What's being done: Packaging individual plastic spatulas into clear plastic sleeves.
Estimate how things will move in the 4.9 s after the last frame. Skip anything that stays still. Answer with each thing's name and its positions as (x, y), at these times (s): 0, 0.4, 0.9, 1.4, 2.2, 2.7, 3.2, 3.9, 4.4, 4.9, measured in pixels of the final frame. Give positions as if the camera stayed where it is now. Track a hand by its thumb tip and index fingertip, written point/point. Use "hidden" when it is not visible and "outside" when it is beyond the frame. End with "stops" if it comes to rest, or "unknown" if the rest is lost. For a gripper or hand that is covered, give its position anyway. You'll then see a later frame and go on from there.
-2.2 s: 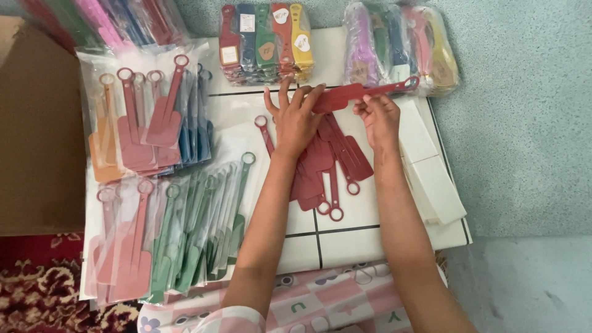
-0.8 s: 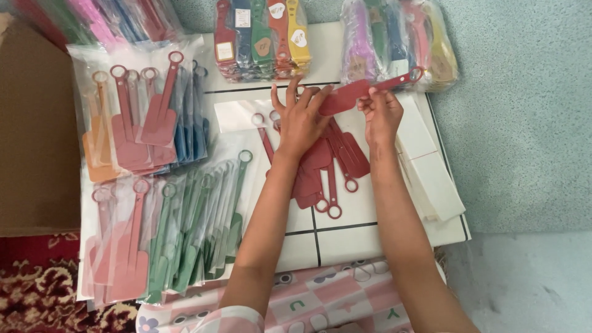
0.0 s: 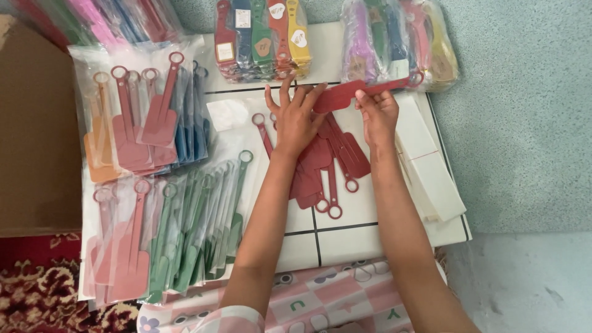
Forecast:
red plastic spatula: (363, 91) (359, 87) (364, 96) (363, 87) (348, 99) (340, 101) (336, 103) (327, 104) (311, 109) (322, 106)
clear plastic sleeve: (254, 110) (256, 115) (259, 103) (259, 113) (272, 122) (270, 122) (270, 125) (293, 110) (293, 111) (305, 112)
left hand: (324, 111)/(324, 85) (323, 110)/(320, 84) (324, 114)/(331, 90) (326, 112)/(324, 85) (327, 122)/(325, 88) (321, 119)/(314, 97) (326, 120)/(316, 98) (322, 110)/(308, 97) (320, 113)/(313, 98) (321, 98)/(317, 99)
right hand: (358, 94)/(368, 90) (394, 82)/(381, 88) (370, 97)/(374, 97) (381, 88)/(380, 90) (406, 86)/(408, 86) (394, 84)/(397, 84) (387, 82)/(391, 86) (376, 88)/(380, 91) (359, 91)/(359, 94) (376, 88)/(376, 91)

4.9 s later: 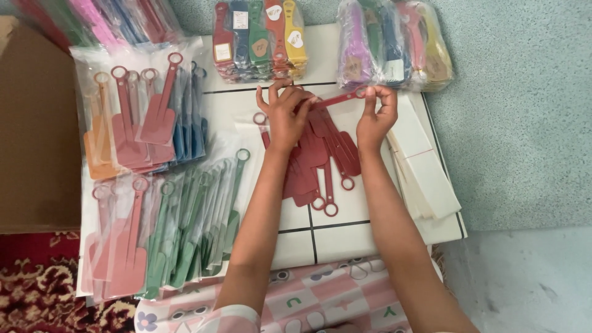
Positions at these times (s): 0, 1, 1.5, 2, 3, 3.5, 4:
red plastic spatula: (317, 105) (304, 105) (316, 94) (303, 100) (309, 95) (194, 84) (143, 118)
clear plastic sleeve: (301, 111) (299, 106) (311, 95) (308, 100) (311, 95) (194, 84) (142, 116)
left hand: (316, 97)/(312, 98) (315, 97)/(312, 90) (289, 99)/(289, 79) (295, 97)/(295, 81) (299, 89)/(310, 73) (202, 64)/(181, 41) (185, 98)/(148, 74)
right hand: (370, 87)/(370, 90) (343, 95)/(351, 87) (375, 85)/(373, 84) (359, 92)/(355, 86) (369, 93)/(366, 72) (365, 91)/(369, 79) (362, 93)/(364, 82)

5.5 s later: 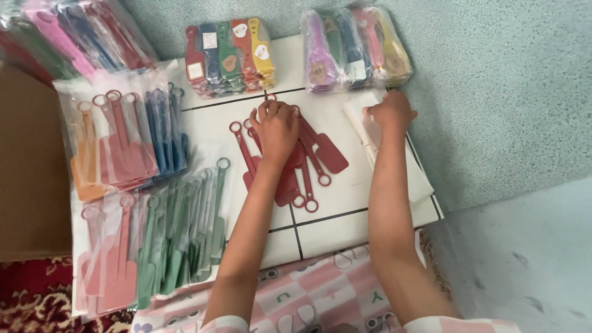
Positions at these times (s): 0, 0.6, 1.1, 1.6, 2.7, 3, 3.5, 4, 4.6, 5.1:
clear plastic sleeve: (372, 122) (356, 72) (293, 139) (288, 137) (306, 99) (300, 101) (306, 100) (331, 85) (297, 101) (292, 98)
left hand: (294, 115)/(292, 112) (288, 109)/(286, 107) (273, 102)/(274, 99) (277, 107)/(273, 104) (278, 117)/(274, 118) (265, 110)/(264, 111) (258, 110)/(256, 117) (253, 113)/(250, 114) (243, 104)/(245, 112) (244, 105)/(239, 115)
right hand: (368, 110)/(383, 101) (372, 69)/(369, 59) (291, 101)/(277, 76) (288, 98)/(271, 93) (352, 57)/(334, 56) (355, 75)/(339, 79) (350, 90)/(337, 86) (364, 81)/(350, 72) (350, 83)/(345, 73) (354, 77)/(350, 68)

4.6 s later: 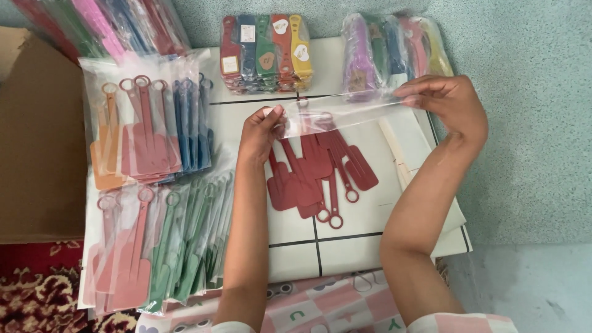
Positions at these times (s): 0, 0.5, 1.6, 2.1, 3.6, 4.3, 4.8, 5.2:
clear plastic sleeve: (340, 113) (335, 108) (342, 116) (345, 117) (307, 117) (252, 113) (240, 109) (246, 104)
red plastic spatula: (312, 142) (312, 142) (312, 142) (312, 142) (312, 142) (311, 142) (321, 115) (302, 115)
left hand: (279, 108)/(279, 116) (281, 109)/(275, 119) (290, 117)/(291, 108) (244, 99)/(252, 113) (329, 133)/(306, 98) (247, 99)/(256, 102) (240, 96)/(254, 100) (252, 98)/(265, 101)
right hand: (404, 102)/(400, 91) (410, 96)/(406, 85) (405, 107)/(399, 95) (407, 108)/(401, 96) (339, 112)/(338, 104) (300, 133)/(314, 127) (316, 105)/(323, 101) (312, 93)/(310, 88)

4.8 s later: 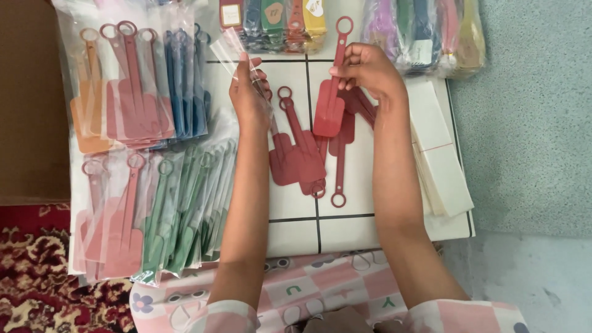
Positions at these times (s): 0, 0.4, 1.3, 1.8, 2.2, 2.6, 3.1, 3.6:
clear plastic sleeve: (242, 70) (249, 65) (275, 57) (292, 77) (294, 73) (294, 71) (294, 73) (301, 89)
red plastic spatula: (334, 83) (315, 81) (350, 63) (416, 7) (399, 8) (399, 9) (392, 14) (387, 26)
left hand: (242, 55)/(259, 61) (256, 58)/(271, 63) (284, 59)/(298, 56) (306, 75)/(285, 62) (307, 75)/(286, 60) (305, 74)/(282, 61) (306, 74)/(281, 61) (320, 92)/(300, 63)
right hand: (328, 71)/(337, 67) (326, 56)/(324, 50) (355, 25)/(356, 25) outside/(470, 5) outside/(450, 9) outside/(448, 9) outside/(443, 6) outside/(435, 2)

